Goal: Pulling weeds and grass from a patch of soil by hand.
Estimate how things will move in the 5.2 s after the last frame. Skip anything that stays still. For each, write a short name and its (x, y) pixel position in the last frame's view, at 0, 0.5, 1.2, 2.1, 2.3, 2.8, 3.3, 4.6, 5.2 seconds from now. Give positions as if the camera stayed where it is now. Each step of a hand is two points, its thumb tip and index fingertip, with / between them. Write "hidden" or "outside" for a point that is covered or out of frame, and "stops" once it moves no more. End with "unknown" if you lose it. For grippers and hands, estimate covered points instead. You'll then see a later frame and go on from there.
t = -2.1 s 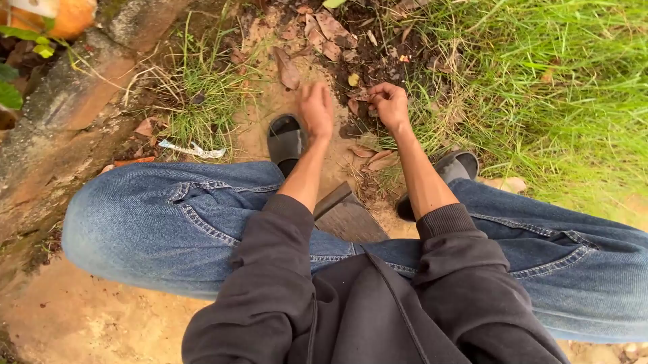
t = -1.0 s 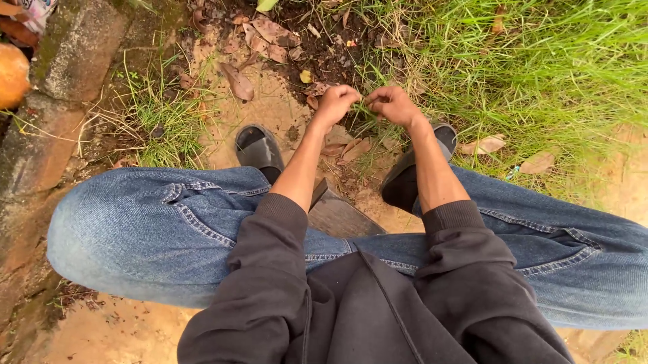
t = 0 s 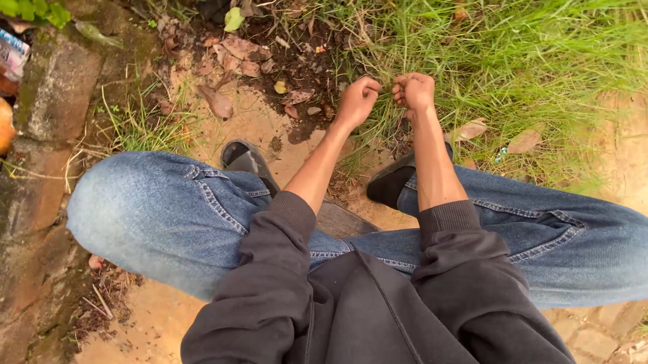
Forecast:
small tuft of green grass: (386, 87) (405, 53) hidden hidden hidden hidden hidden hidden hidden
left hand: (374, 92)/(380, 88) (396, 63)/(399, 57) (273, 65)/(277, 63) (224, 88)/(228, 84) (232, 87)/(231, 83) (260, 99)/(261, 94) (271, 113)/(275, 115) (295, 106)/(296, 102) (333, 129)/(336, 124)
right hand: (403, 84)/(394, 81) (420, 28)/(413, 28) (292, 48)/(251, 23) (231, 93)/(233, 102) (237, 96)/(240, 104) (268, 90)/(264, 96) (281, 97)/(277, 98) (317, 79)/(310, 75) (355, 103)/(348, 102)

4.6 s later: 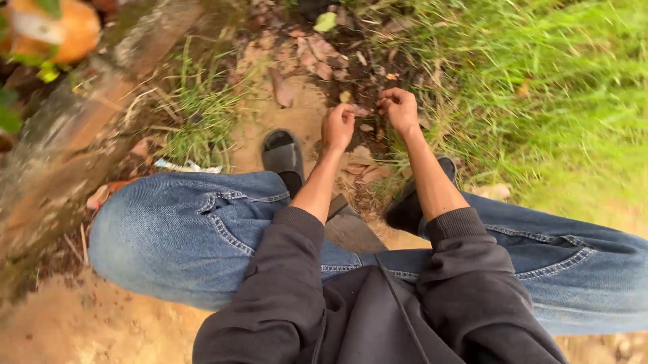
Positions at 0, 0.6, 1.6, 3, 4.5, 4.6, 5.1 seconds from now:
thin dry weed stem: hidden hidden hidden hidden (344, 60) (338, 66) outside
left hand: (353, 117)/(355, 113) (376, 149)/(380, 145) (330, 93)/(335, 91) (343, 45)/(342, 43) (351, 49)/(359, 54) (354, 49)/(357, 56) outside
right hand: (383, 100)/(378, 94) (406, 133)/(400, 130) (348, 105)/(341, 109) (382, 38)/(377, 30) (335, 86)/(334, 91) (346, 76)/(340, 84) outside

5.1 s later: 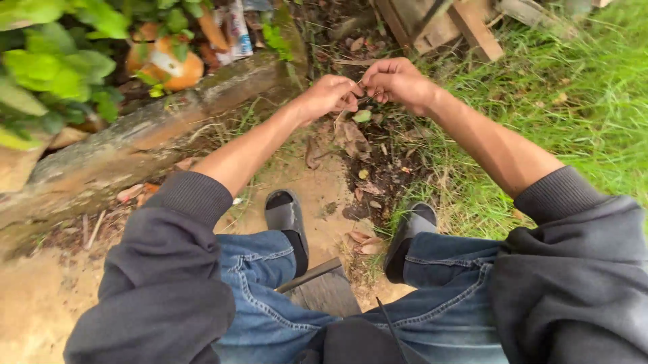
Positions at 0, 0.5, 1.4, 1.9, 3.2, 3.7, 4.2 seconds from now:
thin dry weed stem: (360, 88) (303, 103) (331, 129) (327, 137) (322, 113) (322, 119) (328, 122)
left hand: (355, 84)/(363, 94) (291, 121)/(300, 126) (326, 136)/(333, 141) (322, 138)/(327, 141) (307, 128)/(319, 141) (316, 113)/(320, 114) (333, 127)/(338, 125)
right hand: (368, 83)/(363, 83) (318, 106)/(310, 103) (342, 118)/(326, 106) (332, 145)/(332, 137) (332, 117)/(334, 130) (328, 119)/(324, 117) (325, 117)/(323, 115)

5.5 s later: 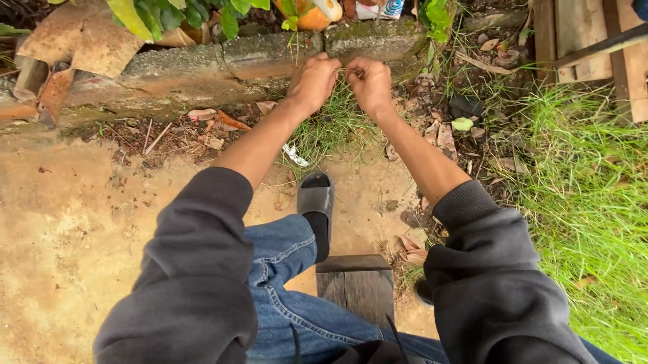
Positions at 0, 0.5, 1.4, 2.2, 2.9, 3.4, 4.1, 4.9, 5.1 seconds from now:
left hand: (336, 71)/(332, 85) (333, 84)/(341, 79) (500, 180)/(493, 194) (435, 222)/(443, 220) (434, 218)/(438, 218) (451, 222)/(450, 225) (400, 164)/(400, 161) (379, 150)/(379, 148) (409, 171)/(410, 169)
right hand: (351, 75)/(342, 72) (374, 82)/(369, 72) (492, 201)/(484, 199) (444, 234)/(447, 234) (461, 236)/(459, 237) (458, 217)/(455, 219) (420, 167)/(414, 170) (404, 148)/(398, 141) (436, 187)/(432, 186)

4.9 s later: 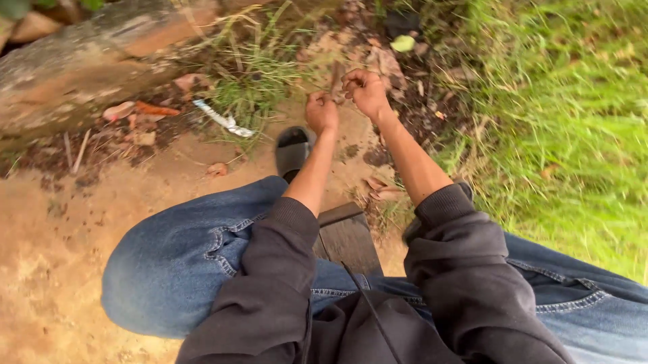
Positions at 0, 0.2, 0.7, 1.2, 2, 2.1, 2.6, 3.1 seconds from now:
left hand: (324, 95)/(325, 93) (361, 109)/(362, 107) (408, 162)/(401, 167) (403, 174)/(397, 184) (407, 190)/(408, 192) (405, 191)/(406, 194) (402, 171)/(401, 173) (407, 147)/(405, 152)
right hand: (348, 85)/(340, 80) (392, 117)/(388, 118) (415, 171)/(416, 171) (412, 184)/(409, 187) (413, 182)/(411, 190) (411, 183)/(411, 190) (398, 161)/(407, 166) (402, 136)/(412, 141)

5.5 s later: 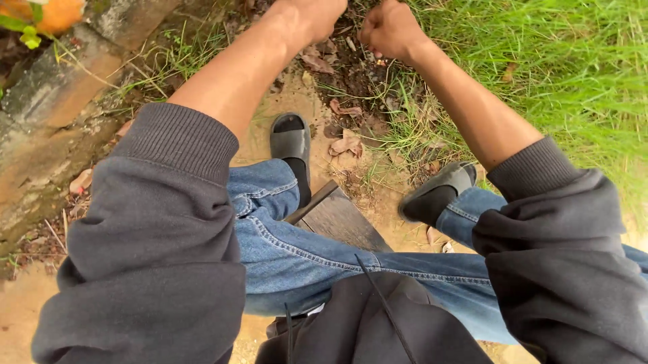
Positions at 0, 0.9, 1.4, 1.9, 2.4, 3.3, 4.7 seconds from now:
small weed with soil: hidden hidden (390, 108) (391, 113) (374, 99) (403, 68) hidden
left hand: (319, 9)/(326, 23) (371, 106)/(371, 87) (387, 115)/(387, 112) (388, 135)/(387, 136) (360, 92)/(364, 86) (400, 78)/(402, 75) (144, 79)/(158, 79)
right hand: (362, 38)/(361, 46) (395, 118)/(395, 117) (398, 93)/(392, 100) (394, 106)/(390, 104) (375, 106)/(370, 106) (412, 58)/(410, 52) (193, 54)/(181, 52)

